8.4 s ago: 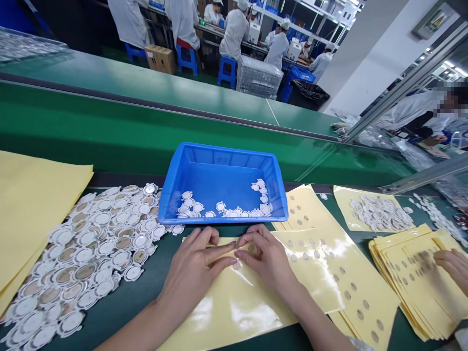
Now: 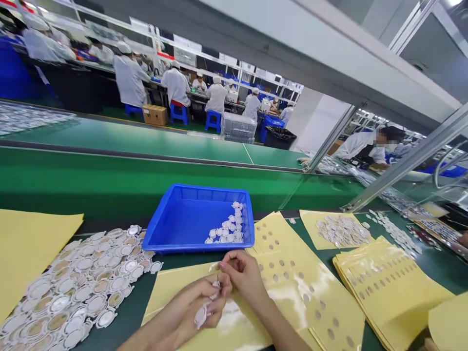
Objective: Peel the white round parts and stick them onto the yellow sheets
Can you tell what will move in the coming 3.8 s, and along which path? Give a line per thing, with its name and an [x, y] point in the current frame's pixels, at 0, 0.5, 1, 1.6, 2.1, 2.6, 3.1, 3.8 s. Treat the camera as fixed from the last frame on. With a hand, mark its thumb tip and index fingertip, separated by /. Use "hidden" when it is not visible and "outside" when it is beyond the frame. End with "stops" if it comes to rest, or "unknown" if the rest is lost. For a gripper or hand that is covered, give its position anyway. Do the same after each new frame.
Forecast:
handful of white round parts: [207, 305] [206, 286] [201, 288] [204, 286] [209, 282] [213, 278] stops
small round brown sticker: hidden [227, 261] [223, 263] [223, 267] [220, 269] [219, 267] hidden hidden
left hand: [221, 292]/[225, 288] [221, 270]/[224, 276] [216, 274]/[223, 264] [219, 263]/[217, 280] [219, 264]/[208, 286] [219, 265]/[213, 284] stops
right hand: [218, 263]/[220, 267] [230, 255]/[232, 263] [225, 258]/[230, 268] [227, 262]/[230, 267] [223, 262]/[228, 273] [223, 260]/[228, 271] [221, 261]/[227, 272] [219, 262]/[226, 272]

